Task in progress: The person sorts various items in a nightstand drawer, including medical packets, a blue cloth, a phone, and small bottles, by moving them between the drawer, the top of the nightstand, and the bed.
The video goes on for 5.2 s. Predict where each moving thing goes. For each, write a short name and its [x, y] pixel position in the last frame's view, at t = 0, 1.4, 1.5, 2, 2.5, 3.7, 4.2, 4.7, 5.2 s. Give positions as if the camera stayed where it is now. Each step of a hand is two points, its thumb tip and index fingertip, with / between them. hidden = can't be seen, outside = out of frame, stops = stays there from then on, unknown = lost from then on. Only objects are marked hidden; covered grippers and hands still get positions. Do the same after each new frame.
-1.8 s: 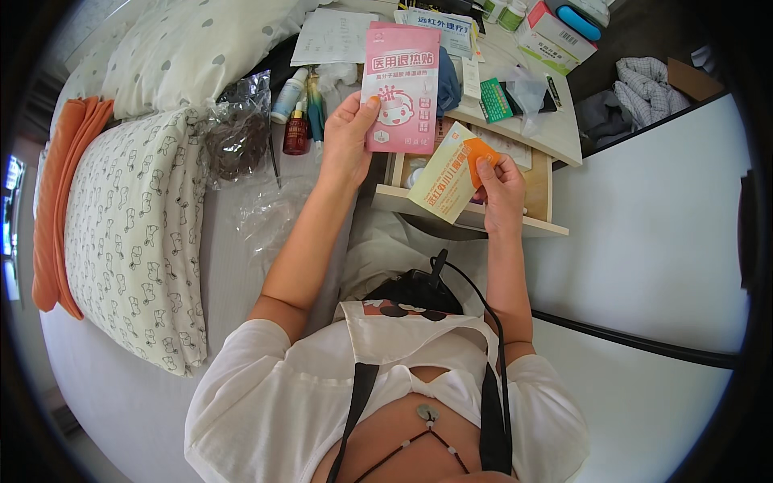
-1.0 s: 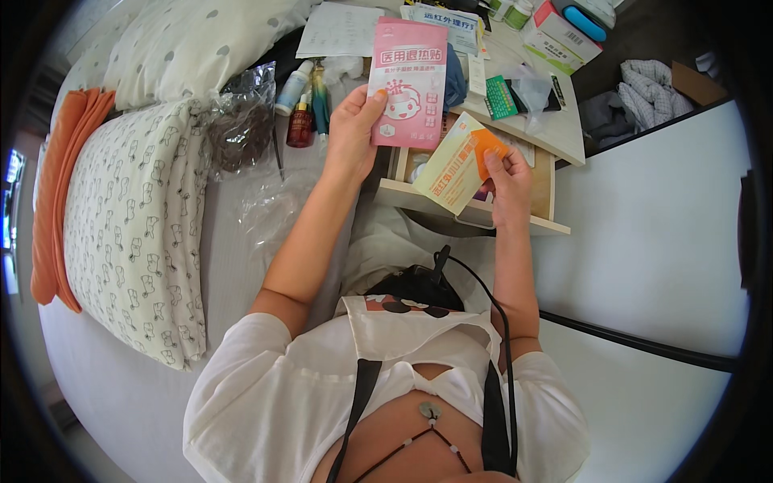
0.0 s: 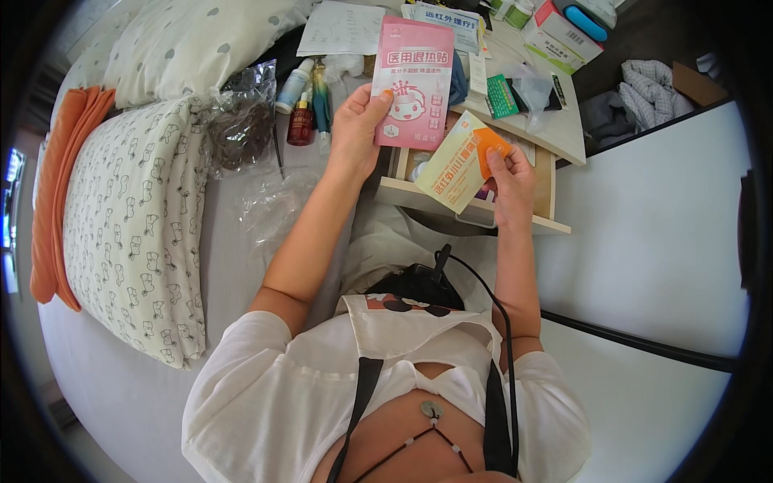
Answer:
stack of pink fever patch packets: hidden [413, 83] [415, 79] [415, 70] [421, 68] [329, 51] [337, 76] [325, 91] [341, 56]
yellow and orange medical packet: hidden [453, 154] [451, 146] [441, 130] [436, 130] [370, 87] [376, 98] [365, 94] [371, 86]
single pink fever patch packet: hidden hidden hidden hidden hidden hidden [384, 178] [384, 178] [382, 196]
wooden nightstand drawer: [476, 205] [476, 205] [476, 205] [476, 205] [476, 205] [462, 174] [456, 140] [520, 155] [520, 155]

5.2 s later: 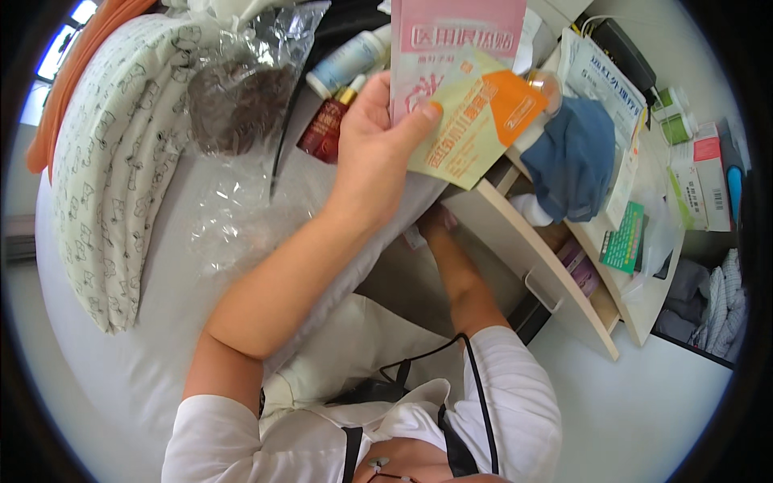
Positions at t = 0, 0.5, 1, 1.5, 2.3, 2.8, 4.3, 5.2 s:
stack of pink fever patch packets: [449, 42] [453, 48] [475, 39] [523, 105] [554, 130] [532, 124] [491, 139] [514, 155]
yellow and orange medical packet: [475, 118] [474, 129] [493, 89] [518, 186] [593, 196] [610, 205] [527, 222] [535, 238]
single pink fever patch packet: [419, 233] [437, 272] hidden [630, 378] [627, 396] [592, 343] outside outside
wooden nightstand drawer: [546, 251] [546, 251] [546, 251] [546, 251] [546, 251] [546, 251] [546, 251] [585, 348]
left hand: [436, 107]/[428, 81] [434, 107]/[429, 88] [454, 107]/[460, 86] [500, 183]/[514, 145] [498, 210]/[520, 190] [491, 205]/[509, 184] [501, 204]/[520, 183] [517, 222]/[528, 174]
right hand: [420, 208]/[422, 193] [455, 264]/[455, 255] [544, 272]/[561, 224] [559, 246]/[570, 226] [542, 245]/[547, 242] [545, 237]/[593, 221] [537, 272]/[574, 226] [575, 288]/[585, 255]

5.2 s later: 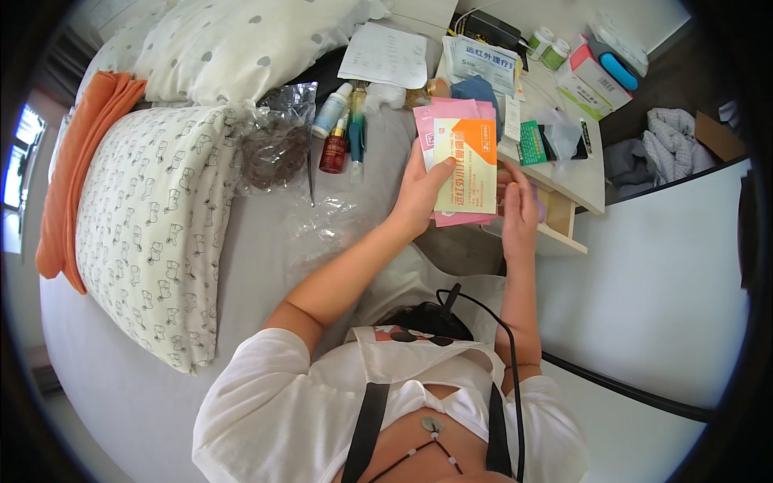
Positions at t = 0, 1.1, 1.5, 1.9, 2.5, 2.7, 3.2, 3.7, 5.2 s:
stack of pink fever patch packets: [435, 130] [344, 68] [263, 81] [248, 86] [319, 73] [353, 75] [401, 87] [445, 98] [412, 96]
yellow and orange medical packet: [465, 165] [383, 114] [316, 107] [309, 108] [364, 113] [390, 121] [419, 134] [449, 150] [425, 143]
single pink fever patch packet: [461, 217] [404, 156] [361, 134] [369, 133] [395, 148] [407, 159] [416, 174] [423, 191] [428, 191]
wooden nightstand drawer: [546, 223] [499, 212] stops
handwritten white paper sheet: [384, 56] [384, 56] [384, 56] [385, 51] [508, 62] [527, 83] [611, 171] [592, 190] [591, 201]
small narrow white box: [512, 118] [512, 118] [512, 118] [512, 118] [512, 118] [512, 118] [512, 118] [512, 118] [508, 102]
left hand: [451, 160]/[447, 137] [355, 109]/[345, 95] [302, 104]/[293, 94] [302, 109]/[293, 96] [337, 108]/[334, 95] [358, 112]/[354, 99] [380, 118]/[379, 106] [404, 128]/[404, 113] [414, 137]/[412, 123]
right hand: [507, 184]/[506, 166] [453, 169]/[449, 154] [424, 97]/[420, 84] [422, 73]/[416, 71] [561, 112]/[556, 108] [574, 137]/[569, 132] [623, 236]/[625, 227] [601, 235]/[602, 224] [504, 111]/[511, 95]

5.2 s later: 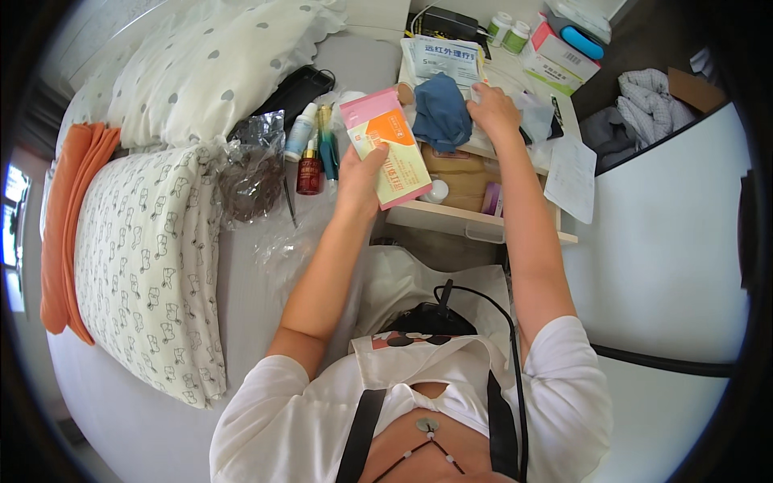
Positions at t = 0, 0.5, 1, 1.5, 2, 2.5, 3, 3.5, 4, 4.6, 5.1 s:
stack of pink fever patch packets: [368, 111] [373, 111] [379, 110] [405, 115] [420, 122] [469, 172] [437, 188] stops
yellow and orange medical packet: [389, 156] [395, 157] [399, 157] [417, 167] [431, 174] [491, 208] [439, 169] stops
single pink fever patch packet: [407, 197] [406, 199] [401, 195] [408, 207] [421, 215] [493, 243] hidden hidden hidden hidden hidden
small narrow white box: [476, 94] [503, 133] [493, 207] [489, 236] [476, 233] stops
left hand: [385, 146]/[381, 133] [384, 146]/[382, 134] [380, 145]/[377, 131] [396, 152]/[393, 138] [410, 156]/[409, 145] [400, 148]/[393, 133] [390, 147]/[390, 133] unknown
right hand: [473, 104]/[478, 87] [513, 140]/[522, 109] [499, 205]/[503, 192] [500, 233]/[506, 224] [481, 204]/[478, 199] [501, 217]/[495, 207] [455, 182]/[459, 172] [453, 196]/[446, 191] [468, 197]/[465, 196] [465, 195]/[462, 188] [456, 190]/[448, 164]

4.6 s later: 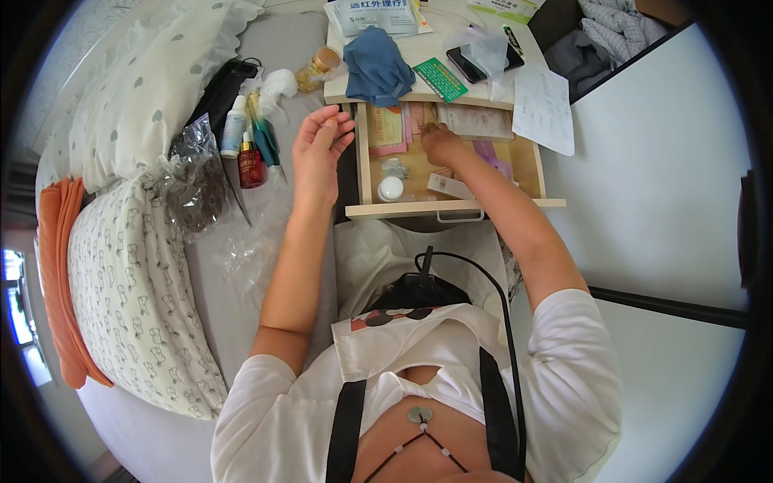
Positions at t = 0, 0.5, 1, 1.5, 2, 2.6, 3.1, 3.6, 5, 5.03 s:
small narrow white box: [449, 186] [449, 186] [449, 186] [444, 186] [491, 150] [413, 165] [382, 154] [377, 159] stops
white plastic bottle: [390, 188] [390, 188] [390, 188] [390, 188] [390, 188] [390, 188] [390, 188] [391, 191] [438, 127] [436, 128]
right hand: [433, 148]/[429, 142] [420, 146]/[406, 120] [424, 149]/[411, 151] [452, 199]/[448, 178] [502, 161]/[500, 145] [415, 172]/[411, 150] [386, 168]/[386, 152] [408, 191]/[389, 170] [437, 119]/[446, 104] [440, 124]/[446, 109]

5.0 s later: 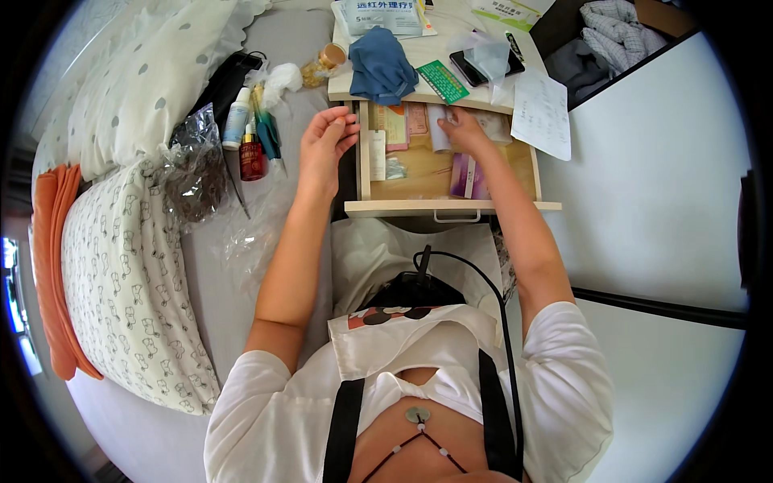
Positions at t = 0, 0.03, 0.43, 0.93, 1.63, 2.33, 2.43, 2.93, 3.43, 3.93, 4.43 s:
white plastic bottle: [438, 128] [436, 129] [436, 129] [417, 138] [437, 127] [425, 123] [415, 123] [415, 123] [415, 123] [415, 123] hidden
small amber jar with tan lid: [324, 65] [324, 65] [324, 65] [324, 65] [324, 65] [324, 65] [324, 65] [320, 71] [392, 180] [389, 189] [380, 191]
right hand: [437, 120]/[446, 106] [440, 125]/[447, 111] [442, 132]/[451, 127] [438, 156]/[437, 135] [444, 164]/[439, 161] [437, 147]/[439, 146] [421, 129]/[421, 128] [342, 70]/[329, 47] [406, 184]/[397, 161] [395, 188]/[402, 189] [344, 104]/[341, 94]

